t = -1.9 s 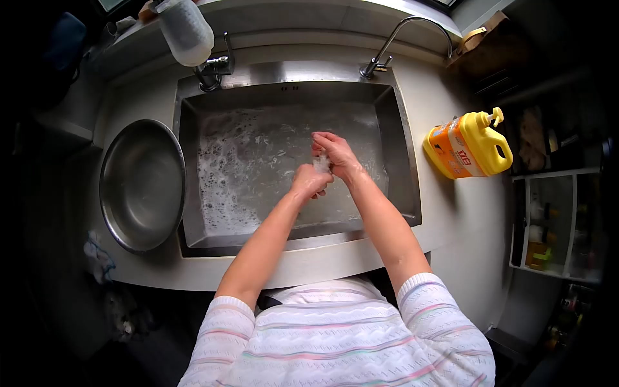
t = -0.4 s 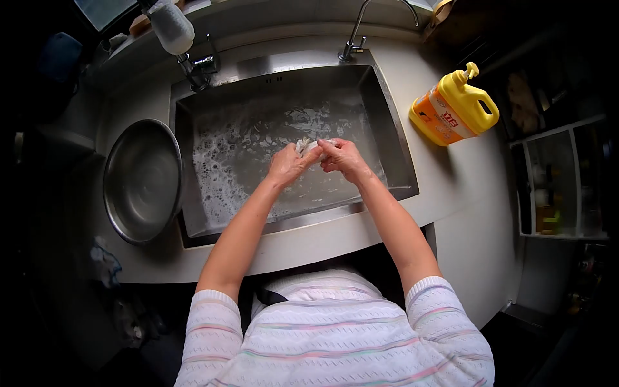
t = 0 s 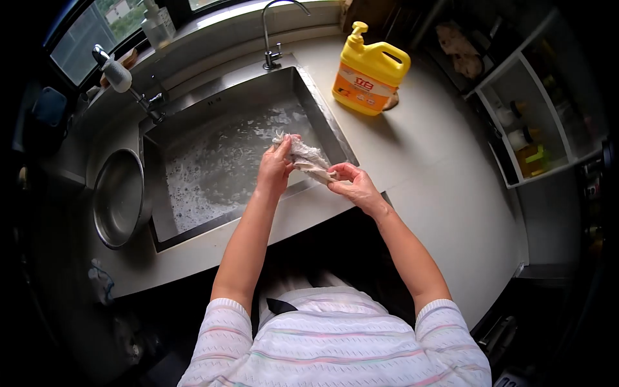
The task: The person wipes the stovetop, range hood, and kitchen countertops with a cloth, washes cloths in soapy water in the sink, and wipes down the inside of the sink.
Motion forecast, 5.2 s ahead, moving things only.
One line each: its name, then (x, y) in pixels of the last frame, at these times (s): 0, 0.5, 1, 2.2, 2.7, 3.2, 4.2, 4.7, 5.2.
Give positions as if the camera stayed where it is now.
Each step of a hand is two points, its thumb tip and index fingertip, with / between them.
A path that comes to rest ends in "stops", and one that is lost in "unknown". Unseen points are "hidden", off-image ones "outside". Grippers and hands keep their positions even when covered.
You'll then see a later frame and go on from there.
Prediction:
white cleaning cloth: (309, 159) (444, 244) (454, 296) (501, 307) (498, 311) (469, 374) outside outside (507, 343)
left hand: (288, 136)/(298, 138) (456, 231)/(450, 226) (453, 276)/(457, 269) (455, 288)/(465, 277) (453, 288)/(463, 277) (452, 286)/(461, 276) (456, 323)/(453, 309) (453, 332)/(454, 321) (455, 334)/(457, 324)
right hand: (328, 185)/(328, 173) (465, 237)/(462, 237) (472, 291)/(468, 291) (495, 300)/(502, 296) (495, 300)/(504, 298) (466, 368)/(474, 365) outside outside (504, 337)/(510, 331)

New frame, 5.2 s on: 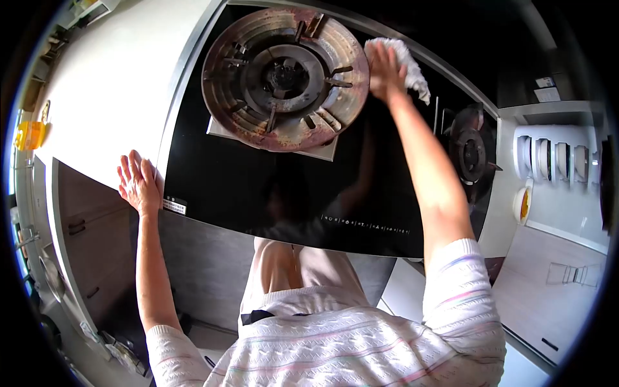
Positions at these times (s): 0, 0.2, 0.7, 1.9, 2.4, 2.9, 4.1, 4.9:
white cleaning cloth: (399, 66) (358, 191) (413, 77) (220, 170) (391, 209) (400, 164) (429, 72) (377, 212)
right hand: (362, 60)/(371, 43) (330, 221)/(327, 188) (388, 69)/(400, 54) (190, 208)/(181, 180) (421, 199)/(398, 181) (457, 215)/(465, 209) (459, 206)/(458, 210) (457, 206)/(456, 206)

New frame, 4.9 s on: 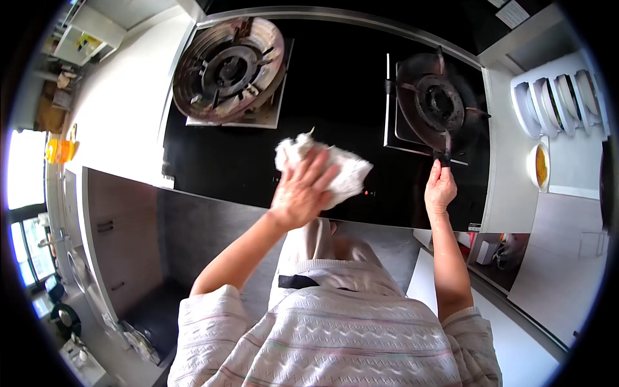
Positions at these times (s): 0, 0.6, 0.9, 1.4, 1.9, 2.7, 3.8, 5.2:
white cleaning cloth: (322, 169) (292, 179) (277, 185) (168, 179) (358, 192) (440, 51) (251, 16) (201, 28)
left hand: (325, 195)/(334, 167) (311, 200)/(310, 173) (279, 205)/(284, 182) (143, 177)/(162, 164) (270, 184)/(283, 147) (153, 110)/(151, 103) (160, 94)/(153, 86) (160, 95)/(153, 88)
right hand: (435, 162)/(436, 164) (435, 160)/(438, 168) (436, 160)/(439, 165) (369, 221)/(371, 206) (399, 182)/(383, 176) (439, 42)/(441, 48) (248, 19)/(248, 19) (203, 18)/(212, 17)

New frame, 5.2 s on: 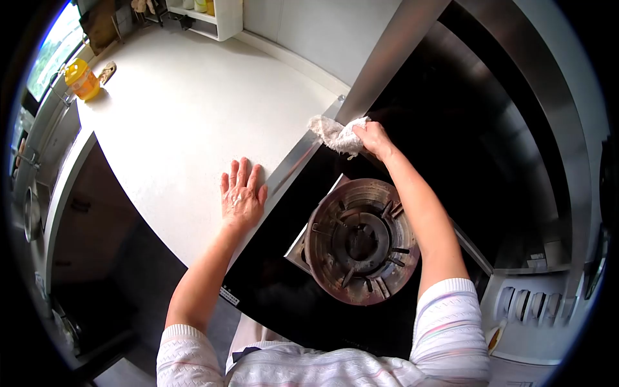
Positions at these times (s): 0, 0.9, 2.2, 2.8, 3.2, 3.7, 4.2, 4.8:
white cleaning cloth: (339, 134) (480, 152) (489, 167) (542, 271) hidden hidden hidden hidden
right hand: (353, 130)/(356, 132) (501, 131)/(491, 129) (517, 168)/(511, 171) (551, 260)/(551, 260) (551, 248)/(550, 247) (503, 111)/(501, 107) (505, 118)/(505, 110) (556, 229)/(556, 229)

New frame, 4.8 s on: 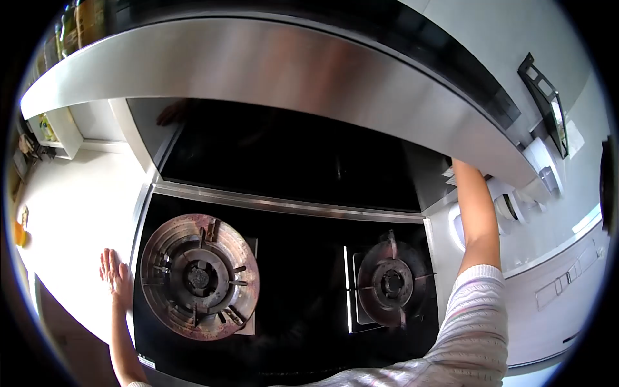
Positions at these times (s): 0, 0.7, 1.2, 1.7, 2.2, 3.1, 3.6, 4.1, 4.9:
white cleaning cloth: hidden (294, 79) (187, 71) (358, 111) (510, 251) (66, 66) (36, 235) (105, 361) (530, 171)
right hand: (464, 123)/(464, 124) (319, 45)/(314, 44) (176, 78)/(181, 74) (359, 101)/(358, 97) (534, 245)/(527, 233) unknown

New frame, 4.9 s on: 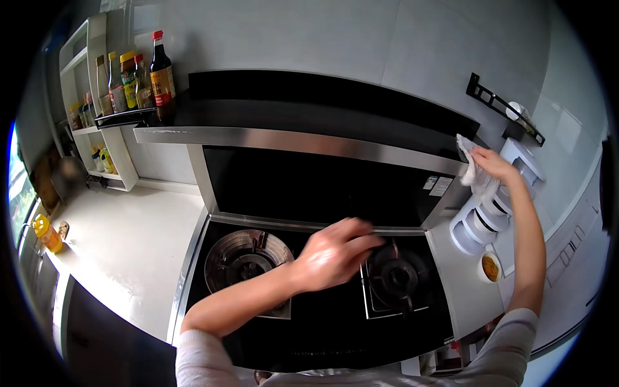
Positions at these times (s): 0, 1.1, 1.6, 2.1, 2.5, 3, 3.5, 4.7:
white cleaning cloth: (473, 164) (198, 129) (193, 126) (464, 141) (424, 118) (228, 85) (154, 105) (205, 133)
left hand: (364, 249)/(378, 239) (169, 292)/(161, 280) stops
right hand: (470, 155)/(471, 149) (197, 146)/(186, 113) (185, 136)/(190, 129) (458, 135)/(458, 141) (415, 112)/(423, 113) (216, 80)/(231, 82) (153, 107)/(165, 108) (212, 142)/(186, 123)

